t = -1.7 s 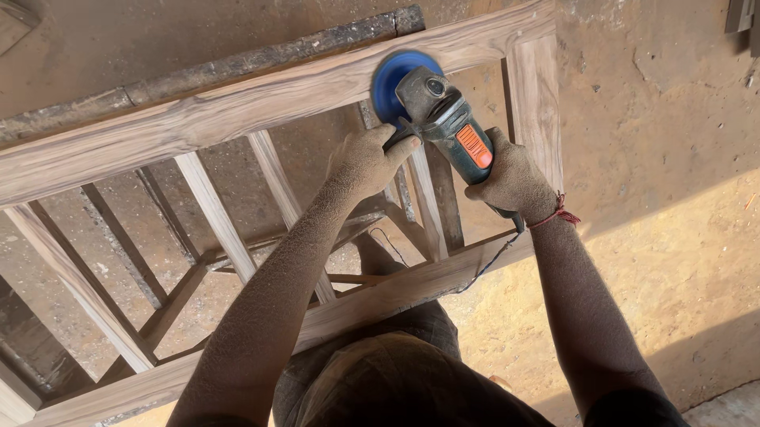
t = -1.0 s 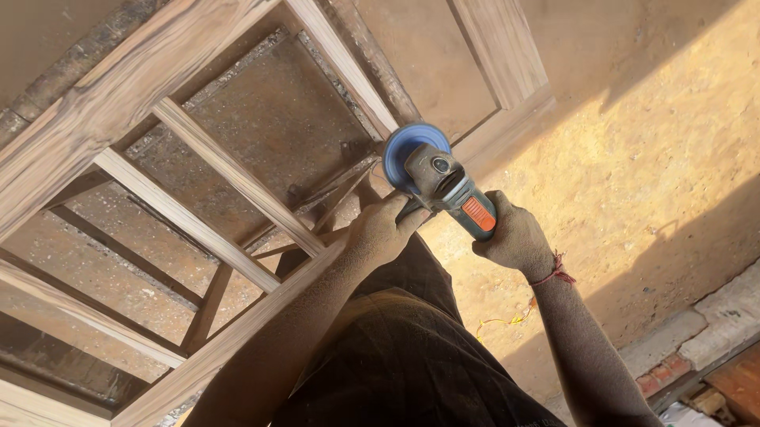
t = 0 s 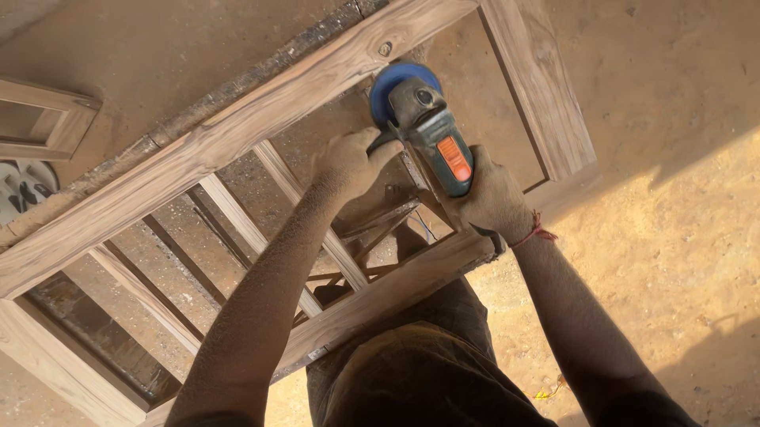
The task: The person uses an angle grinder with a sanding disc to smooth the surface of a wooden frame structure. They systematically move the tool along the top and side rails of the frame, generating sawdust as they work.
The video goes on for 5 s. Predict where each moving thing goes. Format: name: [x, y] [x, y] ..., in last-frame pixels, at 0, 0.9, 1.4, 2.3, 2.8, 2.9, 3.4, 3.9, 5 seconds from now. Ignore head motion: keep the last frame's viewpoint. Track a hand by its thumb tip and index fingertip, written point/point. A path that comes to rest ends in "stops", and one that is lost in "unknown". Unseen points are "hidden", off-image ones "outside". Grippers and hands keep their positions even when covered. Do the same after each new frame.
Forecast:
angle grinder with blue sanding disc: [432, 133] [465, 39] [554, 29] [574, 260] [557, 166] [546, 131] [398, 28] [523, 16] [549, 189]
left hand: [403, 144]/[379, 138] [441, 72]/[428, 71] [529, 51]/[498, 66] [555, 273]/[527, 266] [538, 166]/[498, 165] [521, 128]/[480, 134] [367, 51]/[348, 70] [498, 25]/[456, 56] [531, 202]/[496, 210]
right hand: [441, 193]/[465, 159] [513, 107]/[517, 49] [587, 110]/[598, 55] [569, 317]/[592, 286] [542, 234]/[570, 199] [533, 202]/[562, 161] [440, 115]/[449, 58] [531, 110]/[549, 56] [552, 256]/[570, 220]

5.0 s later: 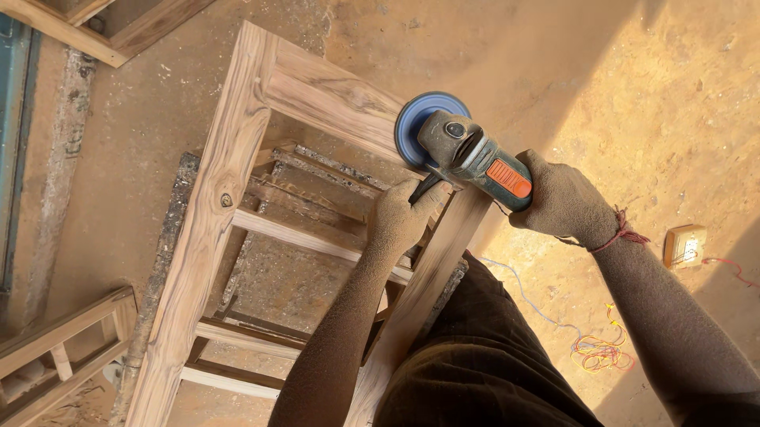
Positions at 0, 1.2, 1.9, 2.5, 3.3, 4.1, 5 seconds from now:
angle grinder with blue sanding disc: [471, 155] [435, 133] [240, 184] [382, 60] [541, 179] [319, 98] [407, 101]
left hand: [447, 186]/[429, 202] [404, 152]/[379, 163] [224, 216]/[222, 209] [354, 96]/[346, 121] [516, 205]/[497, 201] [285, 134]/[283, 147] [380, 135]/[366, 154]
right hand: [512, 217]/[517, 170] [465, 218]/[470, 140] [327, 219]/[285, 165] [455, 133]/[433, 63] [579, 241]/[580, 190] [385, 168]/[382, 118] [463, 173]/[461, 115]

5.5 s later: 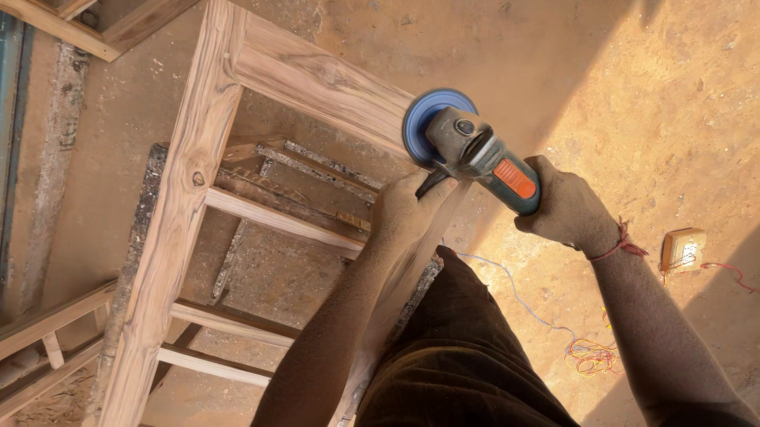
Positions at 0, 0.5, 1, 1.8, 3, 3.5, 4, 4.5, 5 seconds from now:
angle grinder with blue sanding disc: [481, 155] [462, 189] [366, 279] outside [443, 187] [527, 26] [579, 64] [427, 107] [274, 142]
long wooden frame with slats: [252, 329] [252, 329] [252, 329] [252, 329] [252, 329] [252, 329] [252, 329] [185, 228] [182, 264]
left hand: [454, 182]/[438, 182] [443, 220]/[430, 224] [356, 319]/[349, 303] outside [433, 238]/[426, 223] [504, 70]/[481, 89] [536, 91]/[504, 106] [274, 342]/[241, 326] [293, 347]/[262, 328]
right hand: [520, 219]/[524, 169] [513, 248]/[508, 199] [434, 312]/[408, 270] [320, 418]/[288, 396] [528, 209]/[497, 163] [601, 91]/[599, 28] [581, 142]/[601, 77] [445, 173]/[447, 137] [318, 195]/[309, 160]

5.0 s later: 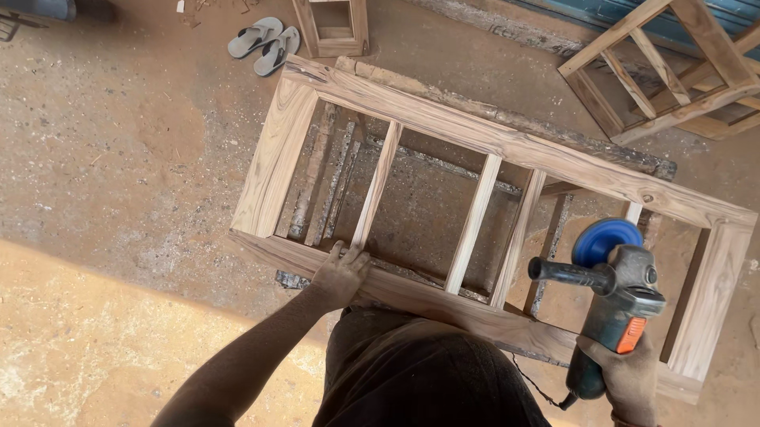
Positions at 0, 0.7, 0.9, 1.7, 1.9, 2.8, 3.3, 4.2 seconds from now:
angle grinder with blue sanding disc: [617, 306] [397, 153] [367, 152] [431, 144] [458, 154] [590, 187] [646, 208] [702, 346]
long wooden frame with slats: [495, 231] [545, 233] stops
left hand: [363, 296]/[368, 258] [362, 176]/[356, 173] [336, 176]/[331, 175] [404, 168]/[397, 175] [434, 173]/[425, 179] [569, 199]/[549, 200] [629, 217]/[605, 217] [681, 326]/[658, 314]
right hand: [584, 340]/[601, 326] [425, 201]/[433, 171] [398, 194]/[400, 158] [461, 191]/[465, 152] [484, 204]/[490, 167] [600, 240]/[610, 206] [646, 263]/[658, 235] [663, 368]/[687, 358]

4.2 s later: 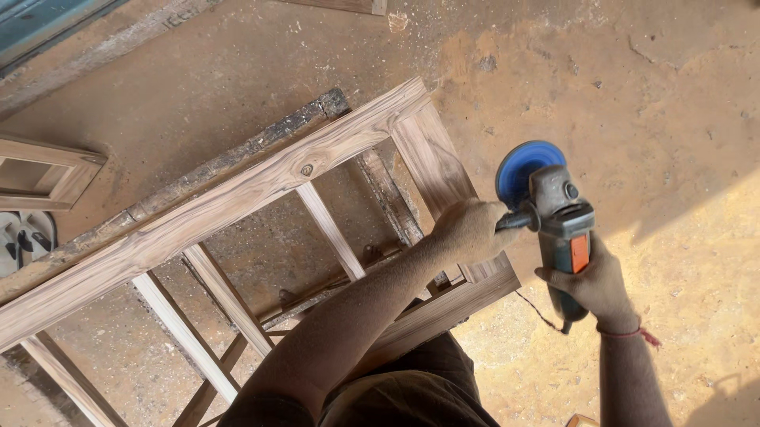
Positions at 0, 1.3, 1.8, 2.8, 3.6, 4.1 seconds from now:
angle grinder with blue sanding disc: [560, 225] [544, 322] [580, 401] [583, 401] [564, 395] [567, 423]
long wooden frame with slats: [226, 314] [235, 276] [244, 300] outside [218, 246] [253, 224]
left hand: [518, 231]/[498, 229] [287, 347]/[271, 314] [345, 339]/[323, 301] outside/[213, 386] [180, 127]/[123, 113] [211, 97]/[177, 95]
right hand: [542, 273]/[564, 237] [514, 359]/[525, 329] [545, 426]/[560, 396] [553, 412]/[570, 391] [533, 396]/[544, 381] [535, 414]/[549, 400]

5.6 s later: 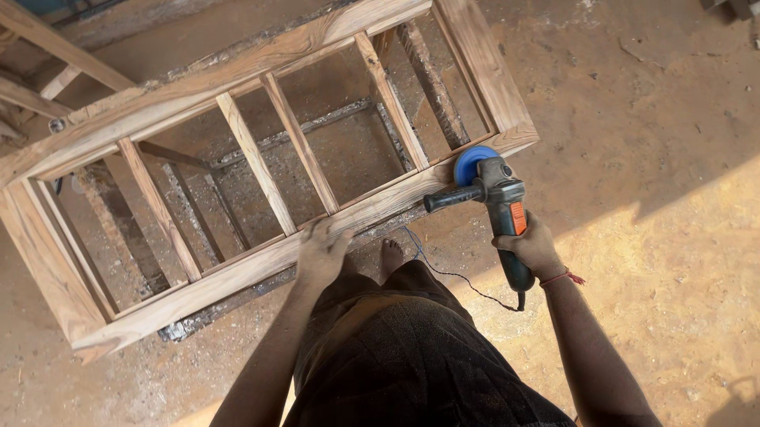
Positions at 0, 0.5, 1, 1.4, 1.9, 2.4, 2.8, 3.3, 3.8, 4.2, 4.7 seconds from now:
angle grinder with blue sanding disc: [502, 204] [360, 235] [253, 283] [196, 320] [182, 356] [254, 331] [316, 303] [376, 260] [460, 199] [512, 177] [530, 175]
long wooden frame with slats: [283, 154] [262, 192] stops
left hand: [352, 232]/[332, 217] [336, 268]/[329, 264] [238, 320]/[245, 316] [181, 362]/[192, 355] [178, 394]/[191, 385] [246, 371]/[255, 366] [304, 342]/[306, 338] [361, 293]/[359, 284] [437, 226]/[432, 224] [489, 192]/[483, 192] [511, 178]/[502, 182]
right hand: [496, 243]/[506, 220] [390, 271]/[389, 230] [293, 306]/[285, 266] [240, 336]/[229, 295] [223, 368]/[211, 328] [293, 354]/[282, 307] [354, 337]/[342, 284] [410, 295]/[403, 251] [486, 240]/[487, 208] [528, 222]/[533, 195] [543, 223]/[550, 194]

